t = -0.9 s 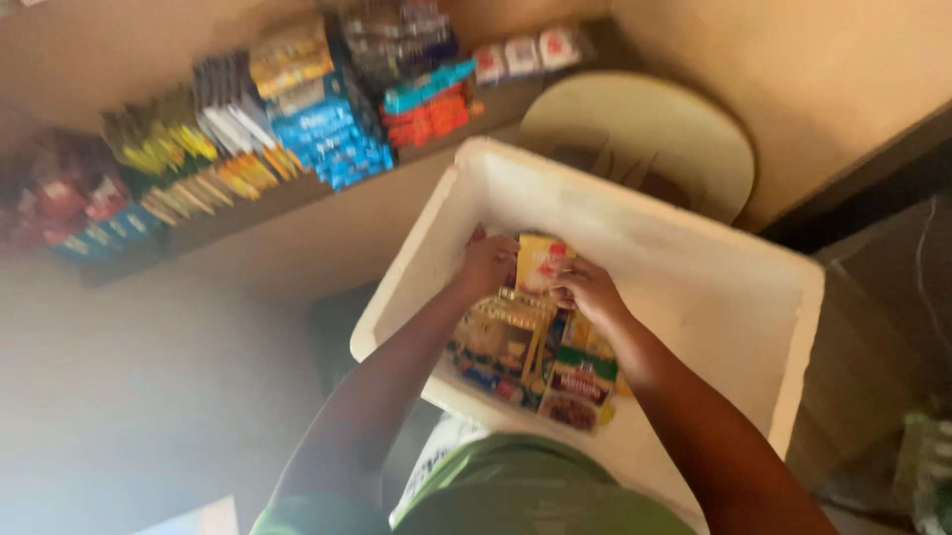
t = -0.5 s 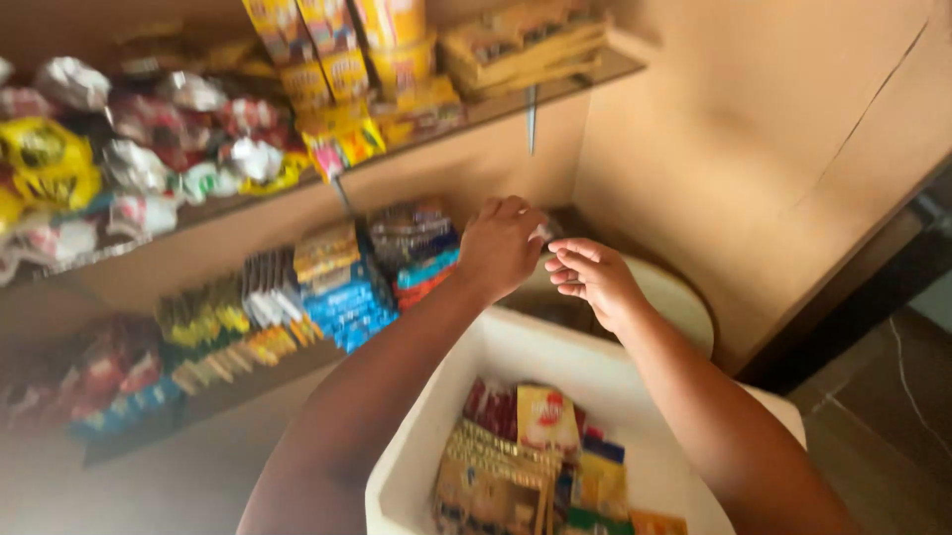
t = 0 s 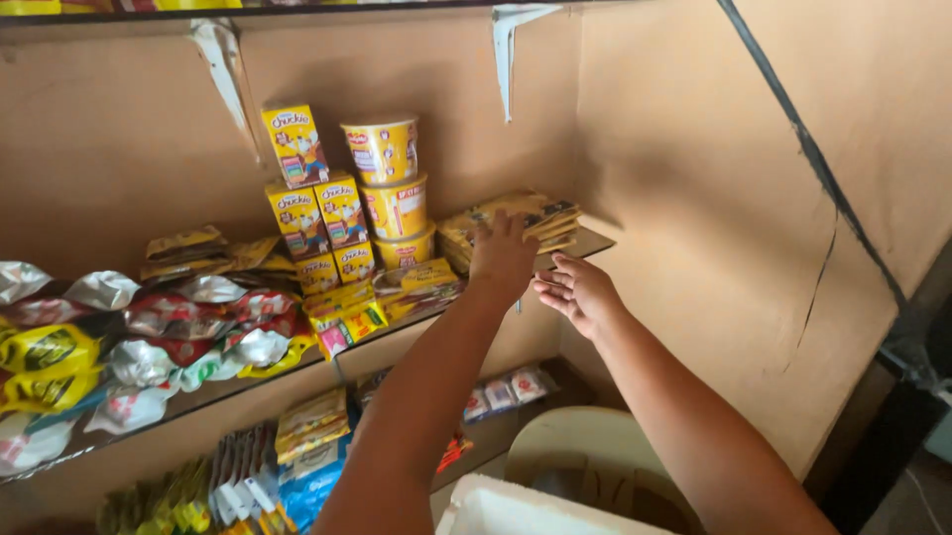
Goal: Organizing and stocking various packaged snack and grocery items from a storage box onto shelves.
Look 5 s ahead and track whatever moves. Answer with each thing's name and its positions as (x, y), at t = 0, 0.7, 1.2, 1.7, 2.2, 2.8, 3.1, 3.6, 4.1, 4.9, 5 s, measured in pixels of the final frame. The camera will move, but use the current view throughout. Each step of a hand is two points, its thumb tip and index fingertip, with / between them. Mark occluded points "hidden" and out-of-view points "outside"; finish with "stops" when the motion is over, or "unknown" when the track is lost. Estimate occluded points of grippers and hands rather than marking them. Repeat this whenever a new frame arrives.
stack of gold twin-pack coffee sachets: (513, 226) (518, 218) (567, 225) (624, 310) (577, 467) outside outside outside outside stops
left hand: (527, 260)/(531, 238) (521, 249)/(527, 229) (561, 265)/(577, 235) (592, 361)/(566, 292) (532, 479)/(530, 450) outside outside outside (508, 516)/(500, 479) (387, 312)/(380, 266) (396, 315)/(387, 271)
right hand: (560, 256)/(551, 255) (571, 255)/(564, 258) (614, 238)/(582, 253) (651, 306)/(631, 287) (637, 469)/(619, 439) outside outside outside outside (439, 255)/(455, 253) (430, 256)/(452, 255)

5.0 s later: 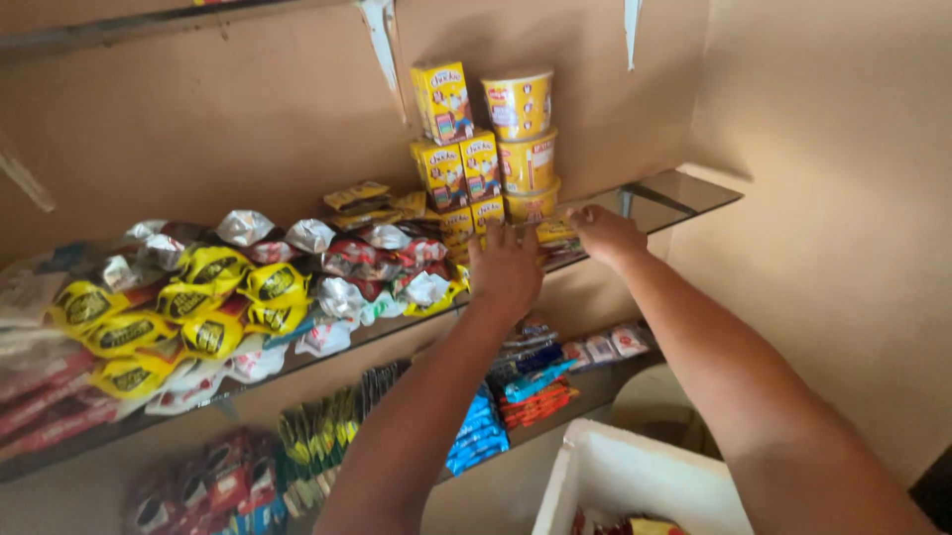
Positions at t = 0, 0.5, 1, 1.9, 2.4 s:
bunch of small yellow and maroon sachets: (556, 238) (568, 238) (566, 218) (639, 235) (713, 441)
left hand: (536, 268)/(528, 224) (544, 266)/(537, 230) (554, 264)/(541, 214) (624, 286)/(545, 230) (707, 450)/(675, 392)
right hand: (567, 212)/(581, 212) (563, 213)/(581, 214) (570, 213)/(585, 193) (683, 223)/(706, 192) (755, 434)/(759, 405)

